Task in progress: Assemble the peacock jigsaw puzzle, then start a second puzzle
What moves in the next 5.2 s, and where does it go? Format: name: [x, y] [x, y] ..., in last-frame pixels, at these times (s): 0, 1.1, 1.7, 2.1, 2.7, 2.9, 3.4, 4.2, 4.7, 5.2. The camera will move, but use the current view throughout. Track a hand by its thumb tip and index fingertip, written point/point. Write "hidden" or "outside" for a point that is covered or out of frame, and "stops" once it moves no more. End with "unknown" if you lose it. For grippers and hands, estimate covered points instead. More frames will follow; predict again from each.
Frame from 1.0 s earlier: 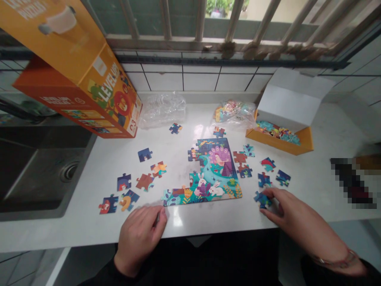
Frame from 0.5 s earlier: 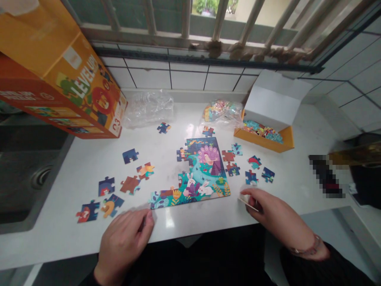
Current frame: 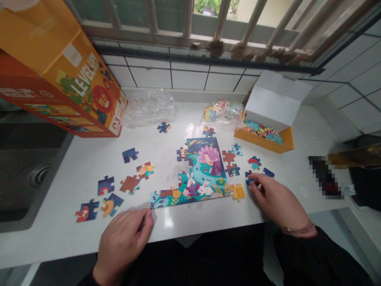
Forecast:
light blue leaf-pattern puzzle piece: [237, 149] [235, 149] [179, 185] [151, 201] [148, 200] [148, 201] [148, 201] [151, 201] [148, 202] [145, 206]
left hand: [150, 217]/[149, 216] [148, 217]/[149, 217] [145, 219]/[147, 218] [142, 218]/[148, 208] [145, 216]/[150, 208] [145, 216]/[150, 209] [146, 219]/[151, 210] [149, 218]/[155, 205] [150, 220]/[155, 211] [135, 189]/[127, 181]
right hand: [251, 184]/[248, 179] [238, 153]/[233, 144] [180, 193]/[173, 172] [155, 207]/[143, 192] [183, 210]/[177, 196] [183, 210]/[178, 196] [183, 210]/[178, 195] [182, 209]/[177, 195] [186, 214]/[178, 197] [187, 211]/[182, 198]

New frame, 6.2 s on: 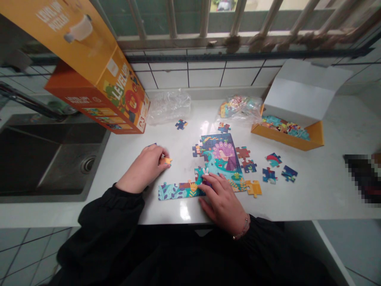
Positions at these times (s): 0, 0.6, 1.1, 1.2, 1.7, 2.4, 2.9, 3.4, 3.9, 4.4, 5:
orange and yellow puzzle piece: [166, 160] [187, 167] [190, 174] stops
left hand: [168, 164]/[167, 160] [186, 166]/[183, 163] [187, 174]/[186, 173] [186, 175]/[185, 174] [189, 178]/[188, 175] [190, 180]/[190, 174] [187, 182]/[190, 178] [187, 194]/[192, 182] [193, 196]/[198, 177] [194, 198]/[202, 185] [190, 194]/[196, 186]
right hand: [203, 198]/[198, 188] [203, 198]/[198, 188] [203, 198]/[198, 187] [203, 198]/[198, 187] [201, 200]/[194, 185] [198, 203]/[193, 186] [200, 202]/[192, 185] [199, 202]/[192, 181] [203, 198]/[195, 181] [248, 169]/[257, 163] [252, 166]/[253, 157]

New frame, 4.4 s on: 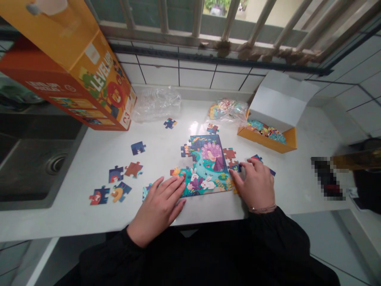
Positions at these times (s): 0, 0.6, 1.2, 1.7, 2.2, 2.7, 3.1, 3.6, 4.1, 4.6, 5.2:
dark brown and teal puzzle piece: [235, 167] [238, 163] [206, 178] [207, 179] [207, 179] [207, 180] [207, 180] [207, 181] [215, 179] [220, 176] [221, 175]
reddish-brown puzzle piece: [229, 154] [229, 154] [229, 154] [229, 154] [226, 165] [182, 188] [180, 188] [169, 193] [190, 193] stops
brown puzzle piece with light corner: [133, 169] [133, 169] [133, 169] [133, 169] [133, 169] [133, 169] [133, 169] [133, 169] [133, 169] [133, 170] [158, 173]
left hand: [181, 200]/[189, 186] [177, 196]/[184, 187] [177, 195]/[183, 187] [176, 194]/[182, 187] [176, 196]/[183, 191] [180, 198]/[180, 178] [180, 197]/[179, 180] [168, 202]/[167, 190] [189, 204]/[192, 192] [137, 174]/[130, 167] [157, 172]/[160, 170]
right hand: [234, 170]/[242, 164] [237, 167]/[239, 159] [213, 177]/[209, 172] [231, 158]/[233, 146] [230, 171]/[231, 154] [189, 193]/[182, 180] [190, 190]/[182, 179] [206, 186]/[207, 172] [213, 183]/[211, 172] [218, 180]/[219, 169] [218, 178]/[219, 170]

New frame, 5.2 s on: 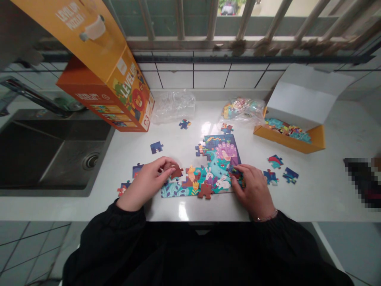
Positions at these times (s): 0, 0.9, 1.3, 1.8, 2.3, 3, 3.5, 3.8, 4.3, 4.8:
brown puzzle piece with light corner: [175, 170] [181, 174] [182, 174] [185, 176] [182, 175] stops
left hand: [175, 169]/[177, 167] [181, 171]/[184, 170] [182, 173]/[186, 171] [187, 179]/[189, 177] [190, 197]/[196, 181] [141, 185]/[140, 179] [143, 186]/[143, 180] [144, 188]/[142, 178] [143, 187]/[140, 178] [143, 187]/[143, 174]
right hand: [234, 177]/[234, 169] [234, 177]/[235, 169] [234, 177]/[235, 169] [234, 177]/[234, 169] [234, 179]/[234, 170] [234, 177]/[235, 169] [233, 178]/[234, 170] [233, 179]/[234, 171] [268, 181]/[277, 172] [267, 181]/[276, 170]

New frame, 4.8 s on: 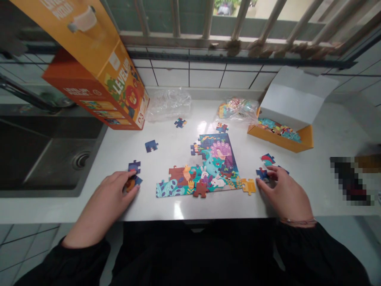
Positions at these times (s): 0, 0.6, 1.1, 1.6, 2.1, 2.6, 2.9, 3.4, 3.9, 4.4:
blue-green puzzle piece with yellow back: [248, 186] [248, 186] [248, 186] [248, 186] [248, 186] [248, 186] [248, 186] [248, 186] [253, 173] [250, 170]
blue puzzle piece with yellow figure: [133, 184] [133, 184] [135, 183] [136, 183] [175, 161] [184, 157] [181, 151] [179, 141] stops
left hand: [137, 186]/[136, 174] [139, 187]/[134, 176] [140, 186]/[133, 183] [141, 186]/[131, 179] [175, 161]/[170, 155] [185, 153]/[182, 153] [177, 149]/[175, 146] [174, 148]/[171, 142] [176, 149]/[175, 147] [176, 150]/[176, 149]
right hand: [259, 179]/[267, 168] [259, 179]/[265, 170] [259, 180]/[265, 170] [259, 179]/[264, 171] [256, 177]/[260, 170] [256, 174]/[260, 169] [259, 174]/[260, 169] [272, 177]/[271, 173] [258, 181]/[255, 176] [258, 173]/[257, 169]

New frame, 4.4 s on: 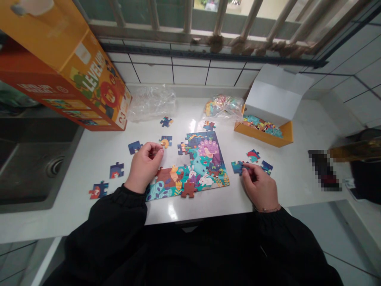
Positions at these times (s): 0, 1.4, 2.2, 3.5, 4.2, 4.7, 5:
orange and purple patterned puzzle piece: [209, 125] [209, 125] [209, 126] [180, 148] [171, 162] stops
navy puzzle piece with orange edge: [167, 122] [168, 123] [160, 126] stops
left hand: [162, 152]/[162, 151] [170, 126]/[165, 123] [170, 146]/[165, 138] [161, 144]/[160, 139] [165, 162]/[167, 160] [168, 166]/[171, 165] [169, 165]/[170, 165]
right hand: [244, 170]/[244, 166] [241, 169]/[241, 167] [207, 129]/[220, 129] [188, 151]/[184, 144] [176, 166]/[172, 165] [182, 164]/[175, 169] [183, 165]/[177, 172]

